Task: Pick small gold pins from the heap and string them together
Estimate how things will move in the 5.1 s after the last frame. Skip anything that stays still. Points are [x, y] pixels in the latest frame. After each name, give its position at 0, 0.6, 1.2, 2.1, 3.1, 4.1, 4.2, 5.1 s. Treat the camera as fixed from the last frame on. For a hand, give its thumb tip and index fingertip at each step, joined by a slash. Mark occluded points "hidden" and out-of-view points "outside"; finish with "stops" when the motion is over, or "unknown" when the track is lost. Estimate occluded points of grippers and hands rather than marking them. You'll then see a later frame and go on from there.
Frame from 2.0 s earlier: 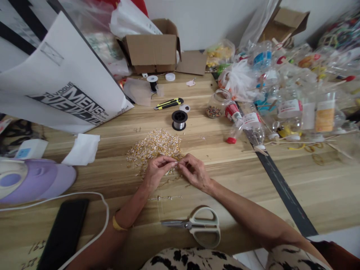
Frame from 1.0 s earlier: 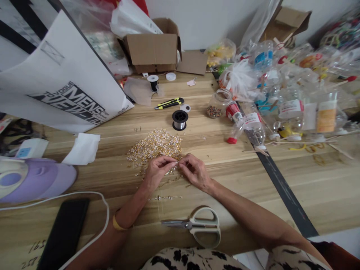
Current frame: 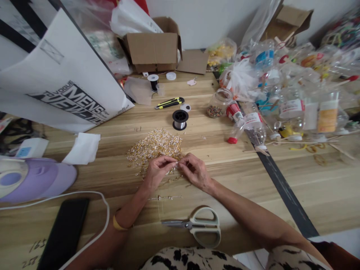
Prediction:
small gold pin string: [178, 163] [178, 163] [177, 162] [178, 163] [178, 163] [179, 161] [180, 161] [185, 158]
left hand: [177, 164]/[176, 162] [178, 164]/[176, 162] [177, 164]/[176, 162] [177, 164]/[177, 163] [177, 164]/[178, 166] [178, 161]/[181, 163] [179, 161]/[181, 163] [178, 176]/[178, 177]
right hand: [181, 165]/[180, 167] [181, 165]/[180, 167] [181, 165]/[181, 166] [180, 165]/[180, 167] [182, 165]/[181, 163] [180, 166]/[181, 161] [180, 166]/[180, 161] [185, 158]/[186, 159]

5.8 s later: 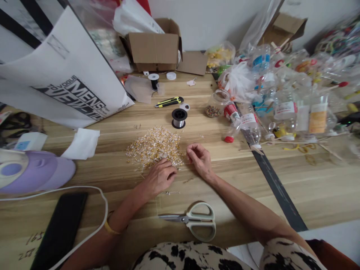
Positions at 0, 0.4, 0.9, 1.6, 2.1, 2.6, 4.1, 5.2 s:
small gold pin string: [187, 152] [187, 152] [187, 151] [187, 152] [185, 153] [178, 162] [176, 162] [186, 150]
left hand: [175, 172]/[175, 176] [177, 172]/[177, 176] [180, 173]/[179, 177] [140, 142]/[136, 142] [148, 145]/[151, 153] [176, 163]/[175, 163] [171, 160]/[171, 164] [179, 175]/[174, 175]
right hand: [188, 150]/[188, 152] [189, 149]/[189, 151] [188, 150]/[188, 152] [187, 150]/[187, 152] [185, 152]/[185, 154] [179, 164]/[177, 165] [179, 162]/[176, 163] [185, 150]/[186, 152]

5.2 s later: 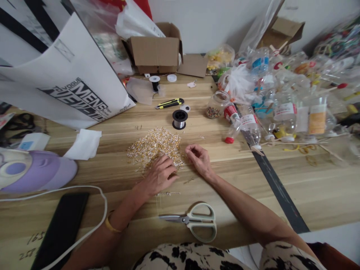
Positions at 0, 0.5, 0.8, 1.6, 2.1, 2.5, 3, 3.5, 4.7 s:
left hand: [179, 175]/[175, 176] [176, 172]/[175, 175] [179, 175]/[176, 179] [178, 176]/[175, 180] [176, 174]/[173, 180] [177, 172]/[177, 176] [179, 169]/[178, 172] [177, 167]/[177, 170] [175, 166]/[178, 170]

